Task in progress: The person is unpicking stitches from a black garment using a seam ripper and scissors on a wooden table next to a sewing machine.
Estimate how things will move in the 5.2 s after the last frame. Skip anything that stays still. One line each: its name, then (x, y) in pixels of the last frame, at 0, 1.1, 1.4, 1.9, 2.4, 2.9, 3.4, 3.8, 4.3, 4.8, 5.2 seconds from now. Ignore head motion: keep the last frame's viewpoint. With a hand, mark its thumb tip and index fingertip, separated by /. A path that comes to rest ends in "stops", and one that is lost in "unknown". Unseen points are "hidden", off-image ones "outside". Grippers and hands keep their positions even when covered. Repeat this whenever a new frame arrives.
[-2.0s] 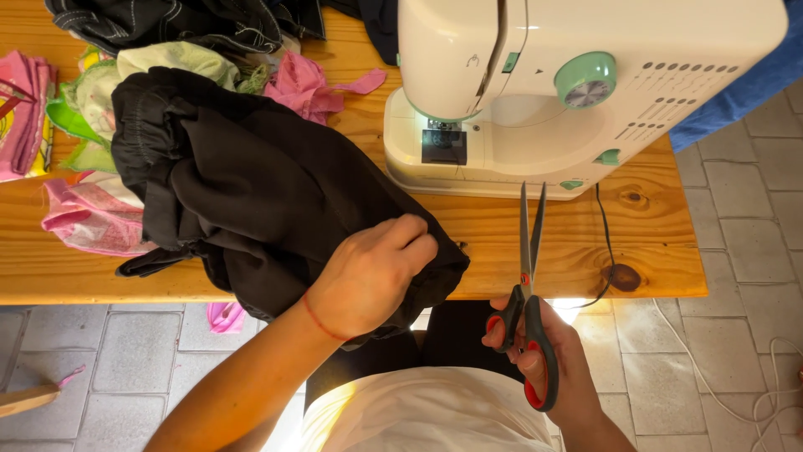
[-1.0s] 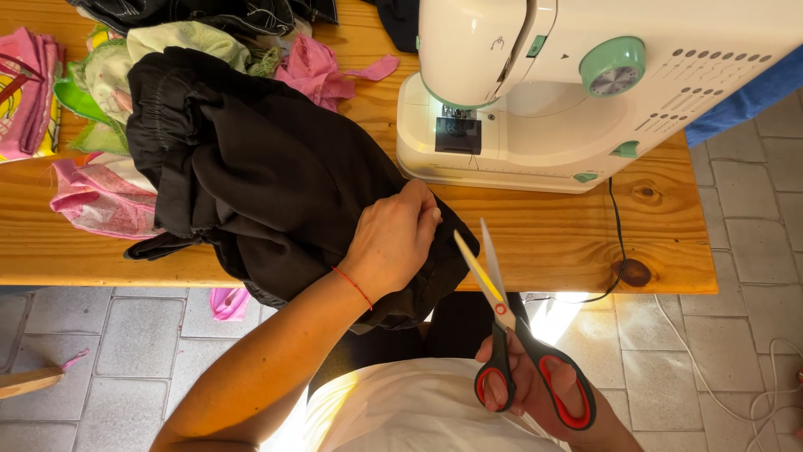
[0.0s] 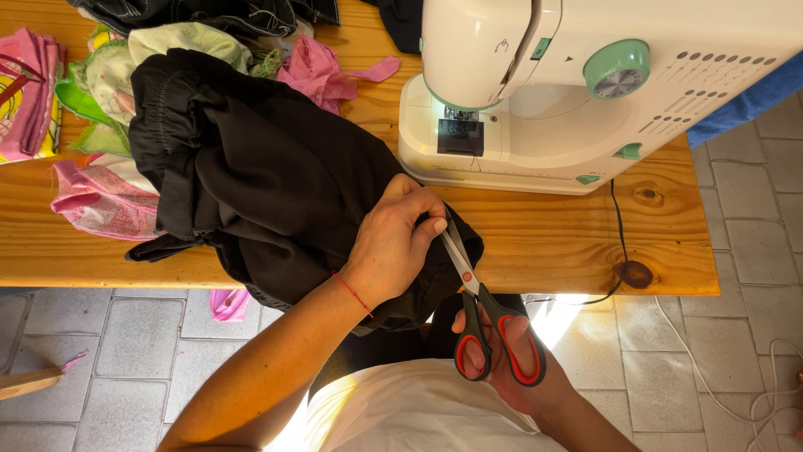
scissors with black and red handles: (473, 286) (679, 287) (596, 312) (566, 312) (537, 288) (572, 278) (537, 271) (523, 258) (528, 261) (699, 240) (657, 194)
black garment with elastic waistband: (291, 188) (283, 188) (287, 187) (289, 187) (290, 187) (286, 183) (287, 186) (287, 185) (287, 185) (311, 185) (294, 191)
left hand: (437, 225)/(440, 226) (460, 229)/(438, 228) (475, 237)/(457, 225) (474, 215)/(465, 218) (469, 201)/(459, 202) (469, 197)/(460, 200) (470, 198)/(459, 201) (470, 197)/(459, 199) (470, 196)/(459, 199) (412, 260)/(419, 213) (351, 343)/(371, 270)
right hand: (520, 320)/(457, 332) (660, 341)/(671, 319) (608, 365)/(611, 354) (597, 364)/(588, 348) (566, 337)/(565, 310) (608, 323)/(606, 313) (572, 309)/(569, 302) (555, 294)/(560, 291) (561, 300)/(562, 294) (703, 282)/(712, 272) (660, 218)/(663, 203)

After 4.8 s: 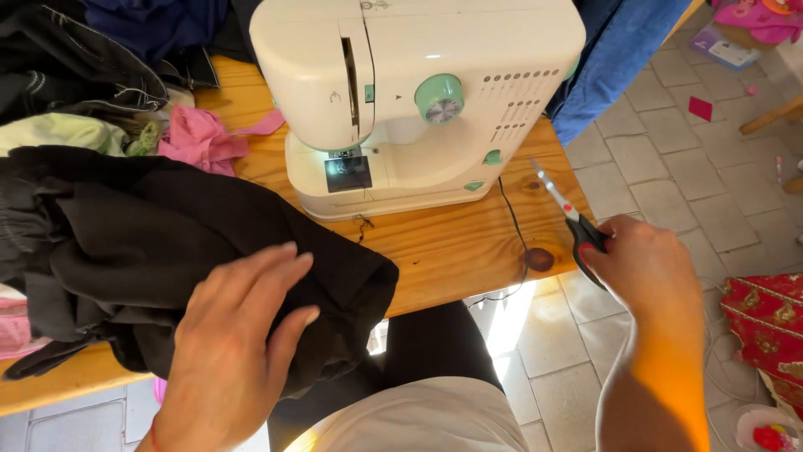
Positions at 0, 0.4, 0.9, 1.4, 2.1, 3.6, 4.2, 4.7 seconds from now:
scissors with black and red handles: (573, 218) (530, 187) (521, 192) stops
black garment with elastic waistband: (182, 257) (187, 261) (170, 274) (210, 274) (206, 274) (208, 272) (207, 284) (228, 257)
left hand: (309, 303)/(306, 257) (284, 399)/(285, 320) (235, 365)/(244, 358) (276, 356)/(277, 345) (248, 379)/(277, 370) (284, 182)/(273, 172) (83, 210)/(52, 140) (88, 186)/(99, 153)
right hand: (590, 253)/(598, 242) (540, 206)/(540, 193) (373, 261)/(352, 255) (405, 268)/(381, 261) (373, 281)/(371, 278) (315, 308)/(290, 260) (326, 272)/(337, 236) (357, 258)/(352, 221)

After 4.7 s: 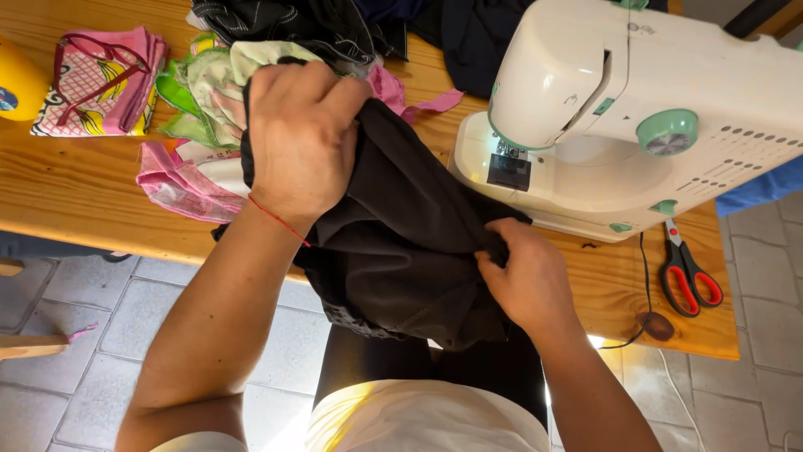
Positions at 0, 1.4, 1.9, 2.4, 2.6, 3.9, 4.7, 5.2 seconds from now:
black garment with elastic waistband: (395, 213) (378, 227) (388, 223) (380, 228) stops
left hand: (336, 118)/(357, 95) (439, 276)/(444, 274) (430, 301)/(415, 275) (429, 285)/(416, 280) (393, 282)/(371, 281) (481, 294)/(485, 273) (470, 274)/(475, 277) (460, 321)/(478, 328)
right hand: (485, 257)/(493, 223) (481, 271)/(466, 247) (552, 246)/(549, 240) (539, 271)/(559, 261) (551, 270)/(571, 269) (536, 275)/(533, 266) (501, 283)/(504, 262) (524, 295)/(510, 299)

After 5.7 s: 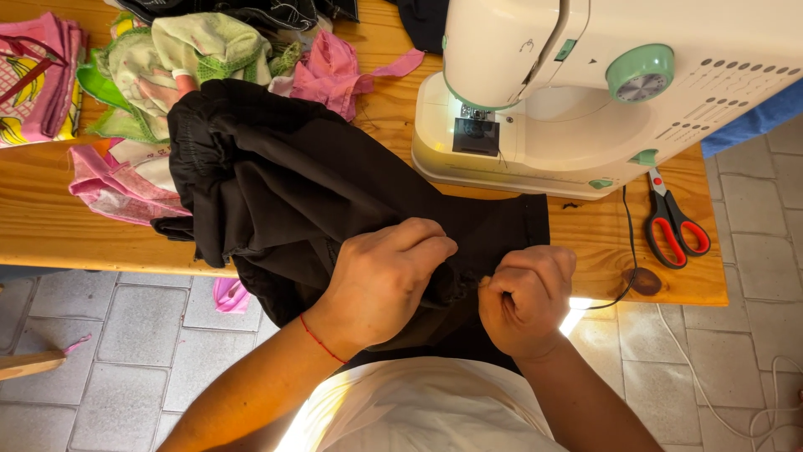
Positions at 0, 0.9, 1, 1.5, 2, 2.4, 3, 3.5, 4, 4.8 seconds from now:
left hand: (442, 242)/(450, 250) (450, 249)/(455, 254) (453, 248)/(459, 255) (433, 229)/(442, 237) (442, 271)/(433, 272) (421, 256)/(427, 254) (439, 242)/(455, 246) (423, 244)/(450, 244) (453, 239)/(437, 247) (438, 247)/(442, 239)
right hand: (513, 261)/(492, 290) (467, 262)/(472, 244) (457, 264)/(473, 243) (476, 254)/(477, 248) (493, 257)/(492, 245) (509, 250)/(567, 204) (544, 242)/(534, 234) (524, 253)/(533, 244) (522, 247)/(524, 237) (661, 250)/(677, 231)

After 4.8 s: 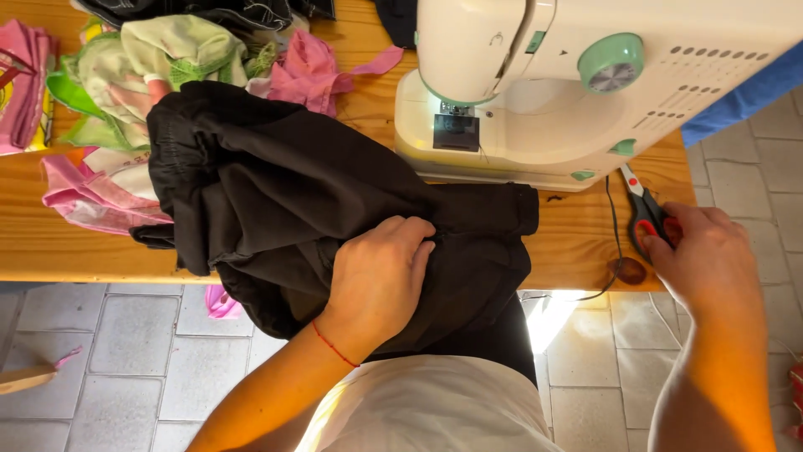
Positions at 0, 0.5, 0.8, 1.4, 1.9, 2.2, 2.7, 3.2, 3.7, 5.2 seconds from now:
scissors with black and red handles: (641, 202) (713, 326) (581, 347) (523, 335) (486, 298) (485, 294) (486, 297) (494, 284) (506, 250) (496, 254)
left hand: (425, 245)/(428, 237) (417, 241)/(417, 247) (418, 236)/(420, 243) (423, 246)/(424, 246) (425, 241)/(430, 249) (414, 241)/(419, 237) (383, 263)/(400, 265) (430, 214)/(424, 198) (414, 199)/(413, 206) (450, 229)/(451, 233)
right hand: (647, 238)/(661, 219) (639, 347)/(646, 310) (534, 394)/(532, 329) (510, 330)/(497, 354) (466, 286)/(461, 236) (467, 289)/(459, 244) (469, 291)/(458, 250) (479, 278)/(478, 230) (494, 256)/(482, 214) (473, 243)/(482, 252)

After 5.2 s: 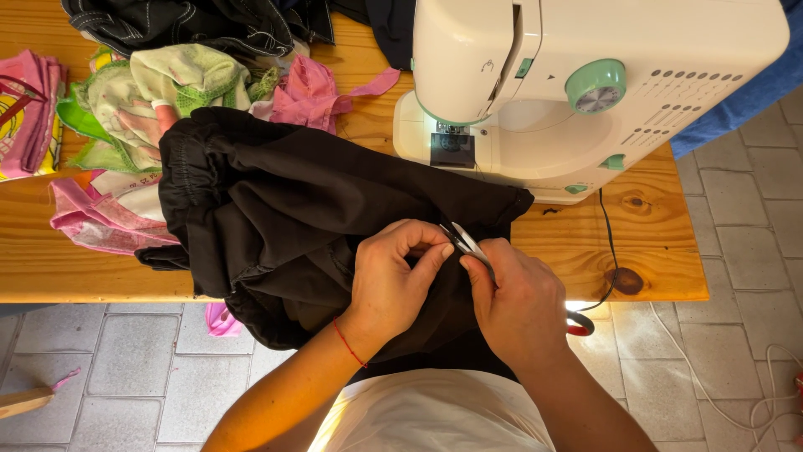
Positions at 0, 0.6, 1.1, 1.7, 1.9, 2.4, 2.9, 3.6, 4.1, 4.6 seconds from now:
scissors with black and red handles: (492, 267) (479, 256) (500, 265) (500, 284) (496, 294) (477, 272) (511, 270) (498, 265) (491, 265) (498, 261)
left hand: (447, 244)/(448, 247) (448, 245)/(453, 256) (431, 238)/(436, 246) (418, 242)/(421, 224) (424, 246)/(422, 241) (434, 282)/(463, 282) (470, 275)/(437, 236) (437, 253)/(442, 249) (415, 245)/(428, 246) (432, 257)/(438, 260)
right hand: (470, 257)/(479, 265) (465, 251)/(471, 259) (466, 258)/(478, 230) (478, 277)/(483, 284) (465, 281)/(483, 284) (468, 273)/(469, 275) (471, 268)/(492, 251) (456, 261)/(463, 246) (457, 255)/(455, 257) (463, 254)/(461, 256)

